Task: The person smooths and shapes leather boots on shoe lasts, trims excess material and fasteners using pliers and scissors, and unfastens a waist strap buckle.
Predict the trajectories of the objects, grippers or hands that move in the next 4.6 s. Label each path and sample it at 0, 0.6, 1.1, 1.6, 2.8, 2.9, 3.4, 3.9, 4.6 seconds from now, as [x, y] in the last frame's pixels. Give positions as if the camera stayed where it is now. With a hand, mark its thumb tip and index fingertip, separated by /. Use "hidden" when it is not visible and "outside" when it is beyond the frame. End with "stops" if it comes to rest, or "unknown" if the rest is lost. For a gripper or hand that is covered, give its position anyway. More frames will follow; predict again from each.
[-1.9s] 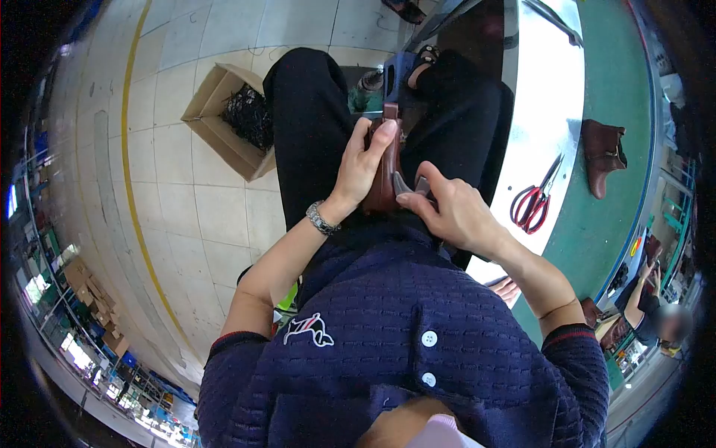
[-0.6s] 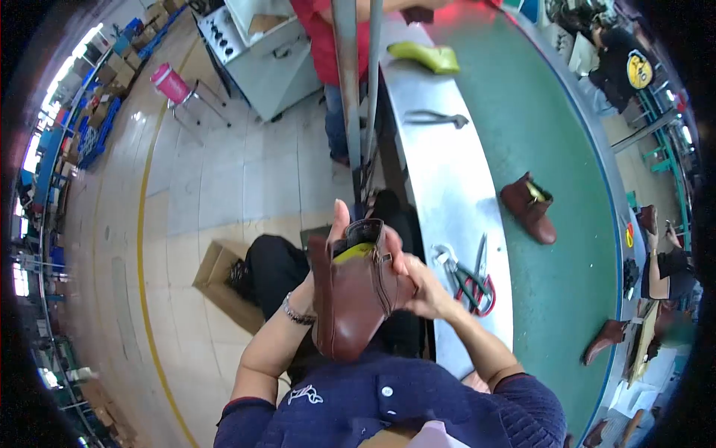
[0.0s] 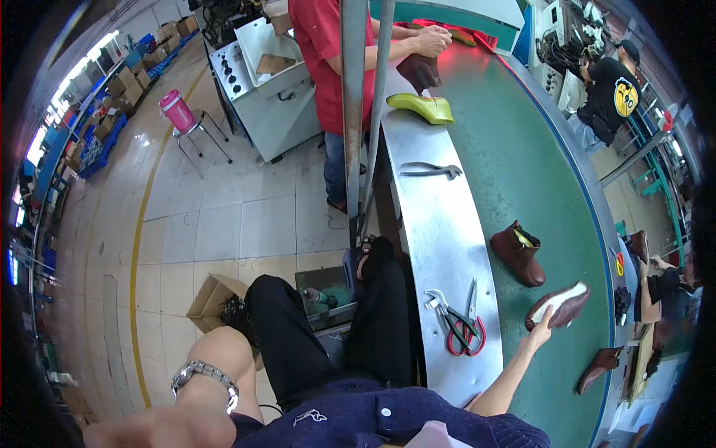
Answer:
brown leather ankle boot: [558, 307] [553, 336] stops
brown leather ankle boot: [518, 253] [515, 254] [512, 254] [363, 289] [331, 347] [328, 343] [328, 347] [328, 355] [329, 358]
green-handled lasting pliers: [450, 318] [450, 318] [450, 318] [450, 318] [450, 318] [450, 318] [433, 320] [366, 376] [364, 374]

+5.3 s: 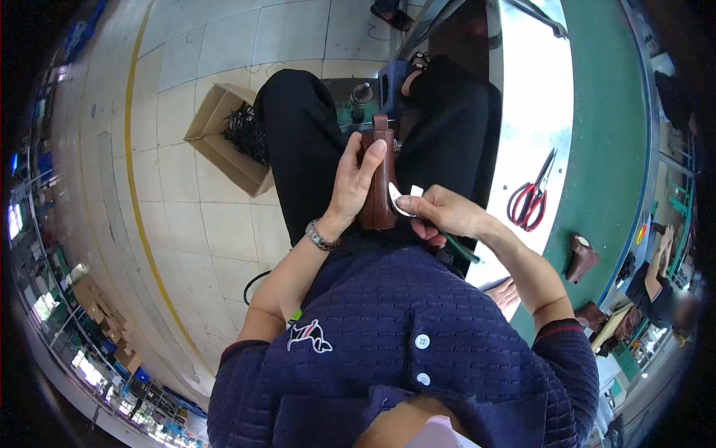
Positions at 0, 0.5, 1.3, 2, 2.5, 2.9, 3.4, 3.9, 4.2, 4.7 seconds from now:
brown leather ankle boot: [378, 179] [389, 156] [362, 143] [353, 126] [348, 121] [354, 119] [355, 128] [360, 134] [360, 141] [377, 140]
green-handled lasting pliers: [425, 217] [435, 208] [498, 170] [381, 92] [379, 92] [388, 88] outside [366, 76] [363, 79] [494, 123]
black zip tie: hidden hidden [355, 101] [352, 100] [349, 101] [353, 101] [354, 102] [354, 104] [354, 103] [376, 135]
left hand: [380, 143]/[382, 145] [391, 218]/[377, 130] [360, 78]/[369, 91] [338, 72]/[336, 61] [334, 78]/[334, 61] [333, 94]/[348, 59] [332, 106]/[350, 62] [332, 103]/[345, 70] [335, 94]/[323, 65] [392, 181]/[372, 106]
right hand: [399, 200]/[426, 238] [418, 172]/[425, 216] [485, 178]/[492, 143] [387, 94]/[393, 76] [384, 118]/[397, 74] [402, 118]/[401, 71] [404, 69]/[415, 0] [396, 104]/[377, 37] [394, 100]/[378, 35] [444, 164]/[458, 102]

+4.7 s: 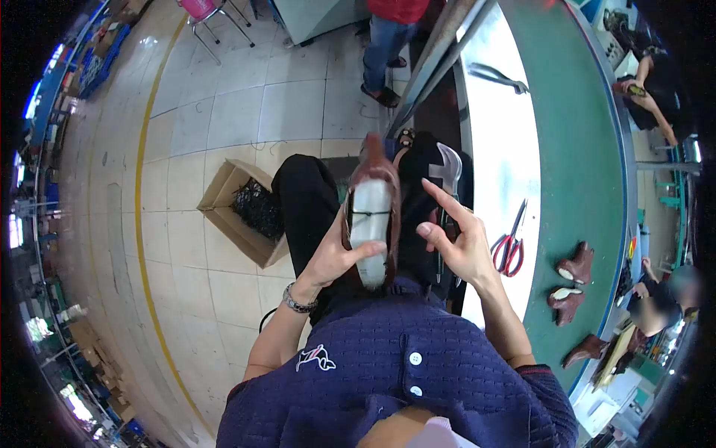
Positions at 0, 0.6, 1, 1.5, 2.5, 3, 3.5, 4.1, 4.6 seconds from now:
brown leather ankle boot: [371, 216] [398, 209] [396, 220] [385, 232] [382, 250] [378, 239] [379, 242] [379, 244] [371, 218]
green-handled lasting pliers: [445, 196] [435, 213] [431, 220] [421, 246] [419, 281] [418, 259] [487, 214] [493, 188] [493, 188]
left hand: [384, 245]/[367, 191] [396, 258]/[376, 179] [391, 273]/[376, 196] [389, 210]/[387, 204] [386, 227]/[385, 228] [378, 215]/[382, 216] [379, 220]/[383, 217] [382, 219]/[383, 221] [342, 163]/[370, 172]
right hand: [418, 229]/[426, 183] [403, 274]/[418, 209] [404, 270]/[413, 219] [422, 245]/[418, 229] [400, 269]/[406, 267] [409, 252]/[419, 245] [464, 223]/[462, 201] [382, 257]/[395, 250] [375, 232]/[387, 187]

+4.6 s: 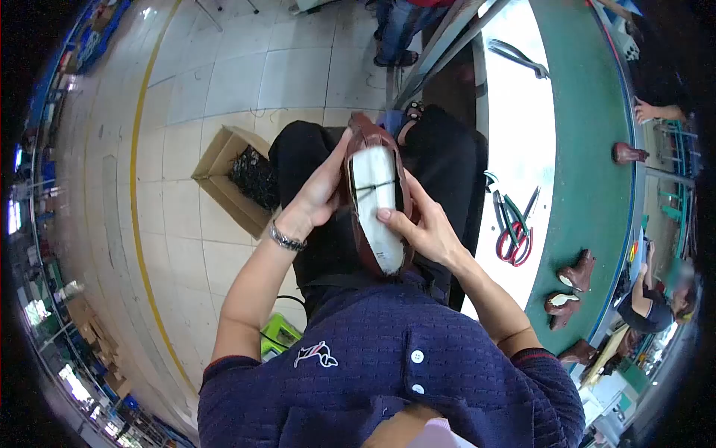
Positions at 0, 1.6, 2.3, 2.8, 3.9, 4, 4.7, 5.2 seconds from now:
green-handled lasting pliers: [503, 211] [503, 211] [503, 211] [503, 211] [503, 211] [503, 211] [507, 172] [493, 188]
red-handled scissors: [518, 232] [521, 229] [465, 214] hidden [509, 228] [518, 235] [511, 237] [511, 237]
black zip tie: [374, 187] [354, 162] [354, 162] [354, 162] [366, 164] [364, 163] [200, 185] hidden
left hand: [347, 135]/[378, 146] [354, 110]/[352, 93] unknown
right hand: [381, 216]/[397, 165] [521, 230]/[534, 230] [504, 255]/[462, 230] unknown

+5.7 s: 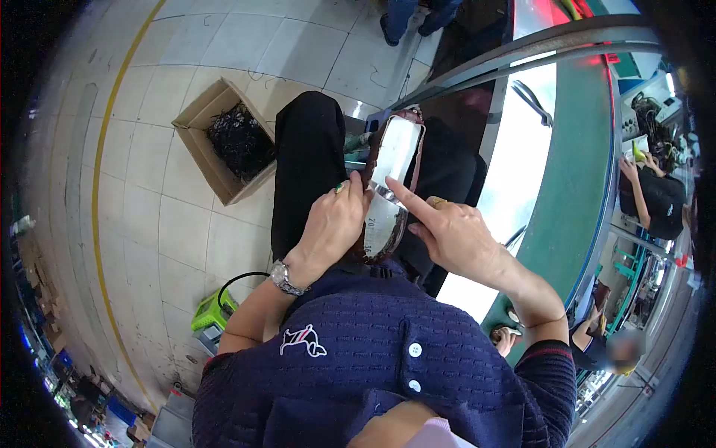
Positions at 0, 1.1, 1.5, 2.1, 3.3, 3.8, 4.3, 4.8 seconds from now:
brown leather ankle boot: [388, 188] [381, 185] [382, 186] [386, 185] [451, 149] [457, 140] [450, 155] [446, 147]
green-handled lasting pliers: [403, 204] [396, 156] [385, 165] [382, 175] [504, 195] [491, 182] [484, 189] [498, 154]
left hand: [369, 196]/[359, 175] [391, 169]/[379, 139] [374, 185]/[374, 161] [366, 195]/[366, 171] [472, 159]/[472, 119] [466, 145]/[462, 119] [442, 176]/[467, 139] [446, 170]/[465, 134]
right hand: [417, 226]/[394, 179] [418, 176]/[392, 132] [415, 188]/[387, 144] [420, 201]/[381, 166] [505, 208]/[512, 178] [498, 194]/[497, 163] [485, 200]/[492, 170] [502, 166]/[515, 128]

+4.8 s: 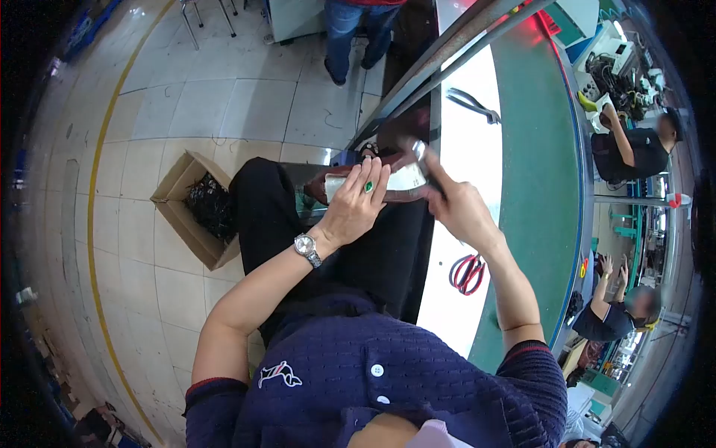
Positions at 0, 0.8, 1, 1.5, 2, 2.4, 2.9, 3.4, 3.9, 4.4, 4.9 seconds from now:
brown leather ankle boot: [375, 183] [376, 179] [374, 178] [372, 176] [378, 172] [373, 174] [363, 224] [329, 227] [331, 262] [333, 269] [332, 264]
green-handled lasting pliers: [428, 174] [427, 172] [415, 176] [407, 165] [381, 181] [370, 174] [419, 215] [392, 267] [370, 293] [366, 296] [365, 296]
left hand: [380, 204]/[385, 166] [379, 198]/[383, 167] [378, 197]/[382, 168] [380, 197]/[380, 169] [347, 199]/[346, 165] [350, 204]/[324, 154] [352, 227]/[319, 194] [343, 280]/[306, 204] [329, 242]/[332, 231] [336, 247]/[336, 249] [329, 236]/[333, 240]
right hand: [429, 186]/[433, 144] [424, 186]/[429, 151] [417, 189]/[421, 150] [405, 191]/[410, 146] [388, 197]/[387, 152] [371, 198]/[377, 150] [416, 224]/[419, 193] [383, 277]/[379, 254] [358, 286]/[353, 283] [358, 298]/[364, 286] [353, 293]/[354, 290]

